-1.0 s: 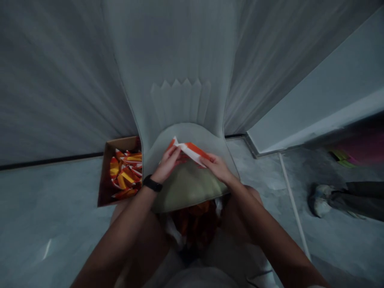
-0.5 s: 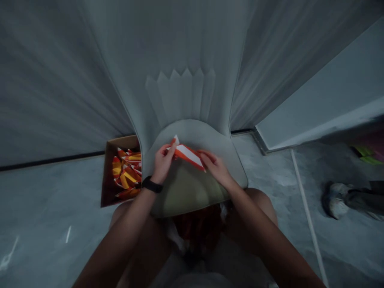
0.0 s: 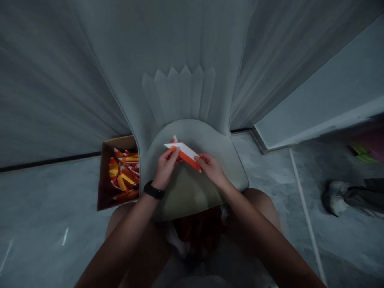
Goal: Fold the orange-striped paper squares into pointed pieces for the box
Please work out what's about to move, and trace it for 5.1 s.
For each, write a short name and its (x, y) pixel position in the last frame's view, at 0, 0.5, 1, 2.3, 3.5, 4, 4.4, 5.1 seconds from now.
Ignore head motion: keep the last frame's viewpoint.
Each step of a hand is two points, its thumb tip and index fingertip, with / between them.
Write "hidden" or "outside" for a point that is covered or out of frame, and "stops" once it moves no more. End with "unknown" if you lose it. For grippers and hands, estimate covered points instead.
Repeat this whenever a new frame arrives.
orange-striped folded paper with gold center: (175, 140) (174, 140) (172, 146) (175, 154) (171, 196) (175, 197) (177, 198) (180, 214)
orange-striped folded paper with gold center: (185, 155) (183, 155) (186, 149) (176, 151) (168, 153) stops
left hand: (178, 148)/(181, 146) (175, 148)/(179, 147) (180, 151)/(183, 151) (175, 147)/(178, 148) (178, 208)/(177, 190) (176, 205)/(171, 183) (176, 204)/(176, 200) (176, 218)/(175, 217)
right hand: (196, 156)/(193, 158) (194, 158)/(190, 159) (195, 156)/(191, 161) (188, 167)/(189, 167) (180, 221)/(183, 196) (185, 211)/(178, 200) (183, 204)/(179, 204) (187, 208)/(183, 212)

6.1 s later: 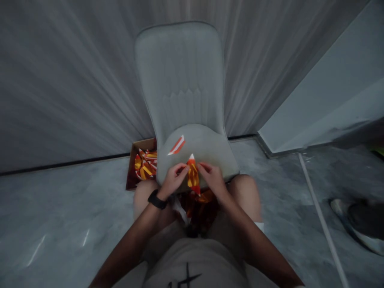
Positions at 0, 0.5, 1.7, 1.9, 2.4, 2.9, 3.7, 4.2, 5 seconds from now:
orange-striped folded paper with gold center: (193, 174) (185, 178) (187, 188) (180, 186) (133, 169) hidden hidden hidden hidden
orange-striped folded paper with gold center: (177, 146) (177, 146) (177, 146) (177, 146) (177, 146) (174, 147) (185, 142) (180, 146) (182, 152)
left hand: (190, 167)/(191, 170) (180, 170)/(183, 172) (183, 191)/(183, 195) (176, 189)/(177, 191) (132, 171)/(130, 176) (136, 169)/(139, 168) (170, 155)/(172, 154) (181, 150)/(182, 151) (182, 155)/(182, 157)
right hand: (198, 165)/(195, 165) (189, 166)/(189, 169) (194, 189)/(191, 190) (197, 194)/(195, 193) (200, 179)/(198, 180) (171, 145)/(178, 144) (186, 147)/(186, 141) (182, 152)/(180, 147) (185, 155)/(183, 157)

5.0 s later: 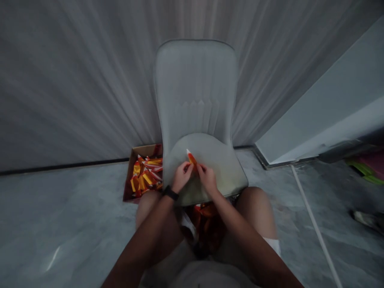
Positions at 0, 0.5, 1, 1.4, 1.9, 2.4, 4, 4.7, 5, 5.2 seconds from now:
orange-striped folded paper with gold center: (193, 161) (196, 167) (198, 165) (198, 161) (197, 158) (199, 157) (201, 184) (208, 191) (206, 187) (207, 184)
left hand: (194, 164)/(194, 167) (193, 164)/(193, 167) (200, 171)/(198, 173) (197, 166)/(197, 168) (199, 163)/(199, 167) (197, 163)/(198, 166) (195, 172)/(196, 176) (203, 174)/(202, 177) (203, 170)/(201, 172) (202, 174)/(201, 176)
right hand: (198, 165)/(194, 167) (200, 167)/(198, 171) (204, 166)/(204, 169) (203, 162)/(201, 166) (202, 163)/(201, 167) (205, 162)/(205, 169) (201, 168)/(198, 172) (209, 172)/(206, 177) (209, 174)/(207, 178) (212, 173)/(209, 177)

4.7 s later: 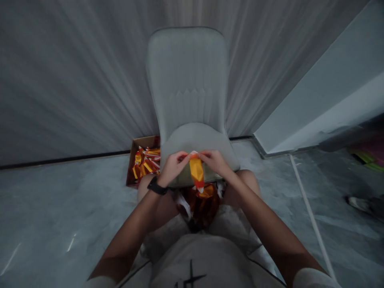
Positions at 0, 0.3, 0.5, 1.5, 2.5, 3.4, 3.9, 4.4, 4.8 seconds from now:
orange-striped folded paper with gold center: (197, 170) (195, 167) (197, 165) (182, 165) (135, 149) hidden hidden hidden hidden
left hand: (192, 155)/(191, 158) (191, 151)/(191, 154) (191, 155)/(191, 158) (176, 159)/(177, 165) (133, 148)/(132, 151) (131, 156)/(134, 157) (140, 169)/(139, 171) (150, 163)/(147, 167) (132, 162)/(135, 165)
right hand: (197, 154)/(196, 158) (198, 156)/(196, 159) (201, 155)/(198, 159) (187, 160)/(188, 167) (182, 168)/(184, 172) (184, 170)/(185, 174) (179, 178)/(177, 181) (182, 190)/(183, 192) (177, 178)/(176, 180)

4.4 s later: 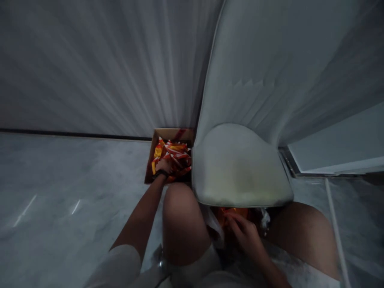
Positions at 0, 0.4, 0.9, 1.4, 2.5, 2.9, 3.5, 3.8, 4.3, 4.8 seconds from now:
orange-striped folded paper with gold center: (164, 162) (167, 165) (234, 195) (248, 174) (263, 178) (271, 190) (274, 198) (278, 197) (264, 195) (250, 195)
left hand: (174, 160)/(170, 163) (164, 163)/(165, 165) (232, 192)/(225, 193) (246, 182)/(238, 184) (267, 183)/(255, 180) (255, 192)/(250, 190) (278, 203)/(264, 199) (277, 198)/(264, 196) (262, 194)/(256, 193) (246, 192)/(240, 193)
right hand: (228, 216)/(223, 215) (227, 201)/(221, 200) (243, 189)/(235, 193) (255, 182)/(249, 187) (300, 202)/(282, 200) (314, 198)/(292, 190) (317, 198)/(297, 181) (303, 201)/(285, 185) (275, 196)/(259, 193) (267, 197)/(253, 196)

